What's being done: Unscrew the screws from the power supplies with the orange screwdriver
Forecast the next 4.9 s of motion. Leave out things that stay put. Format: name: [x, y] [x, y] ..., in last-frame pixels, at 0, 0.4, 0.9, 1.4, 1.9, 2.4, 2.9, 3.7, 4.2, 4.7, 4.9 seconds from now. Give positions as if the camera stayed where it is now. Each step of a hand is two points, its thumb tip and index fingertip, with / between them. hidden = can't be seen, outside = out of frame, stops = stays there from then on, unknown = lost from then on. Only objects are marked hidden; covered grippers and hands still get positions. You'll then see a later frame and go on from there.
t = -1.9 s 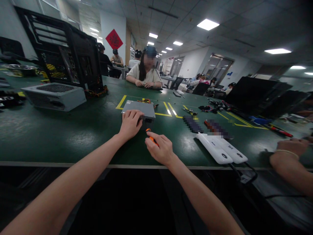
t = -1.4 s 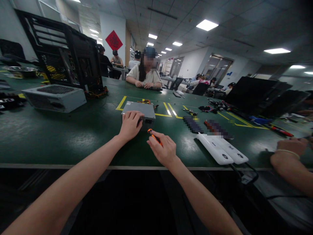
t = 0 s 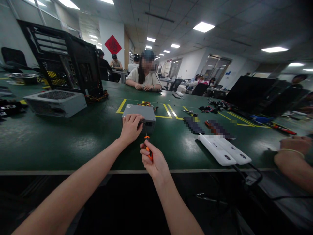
right hand: [146, 140]/[147, 142] [146, 140]/[143, 140] stops

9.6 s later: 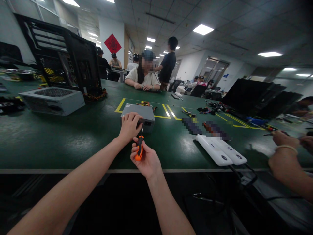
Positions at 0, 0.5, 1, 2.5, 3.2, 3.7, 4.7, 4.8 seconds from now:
orange and black screwdriver: [140, 143] [141, 143] [144, 142] [145, 141] [147, 140] stops
right hand: [142, 141]/[137, 139] [143, 140]/[138, 138] [138, 154]/[143, 142] [142, 158]/[139, 145] [142, 157]/[140, 147] [142, 159]/[142, 144] [143, 155]/[144, 142] [143, 154]/[143, 143]

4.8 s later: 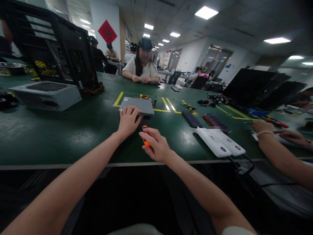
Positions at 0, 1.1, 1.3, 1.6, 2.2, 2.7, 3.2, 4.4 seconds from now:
right hand: [142, 147]/[142, 136] [144, 141]/[145, 134] [141, 147]/[140, 136] [143, 144]/[143, 138] [143, 148]/[142, 135] [139, 151]/[137, 137] [142, 150]/[139, 138] [142, 150]/[142, 137]

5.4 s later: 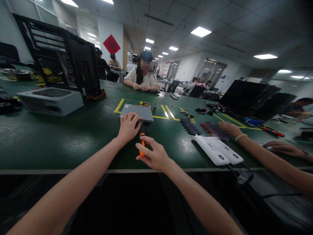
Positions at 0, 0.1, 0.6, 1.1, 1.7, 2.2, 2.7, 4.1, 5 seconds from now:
orange and black screwdriver: [142, 140] [142, 140] [146, 137] [142, 137] [147, 134] [147, 136] [148, 131] [144, 138] [143, 143]
right hand: [137, 158]/[137, 146] [137, 158]/[137, 147] [147, 145]/[144, 140] [140, 141]/[141, 133] [145, 140]/[142, 137] [143, 143]/[143, 140] [147, 138]/[147, 134] [144, 145]/[141, 141] [142, 143]/[143, 144]

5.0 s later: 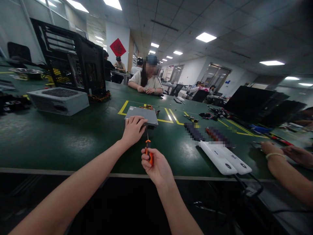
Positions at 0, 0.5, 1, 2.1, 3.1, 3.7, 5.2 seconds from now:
right hand: [147, 147]/[148, 149] [149, 146]/[145, 146] [148, 145]/[145, 146] [148, 144]/[145, 143] [148, 143]/[143, 142] [147, 143]/[145, 144] [146, 144]/[146, 144]

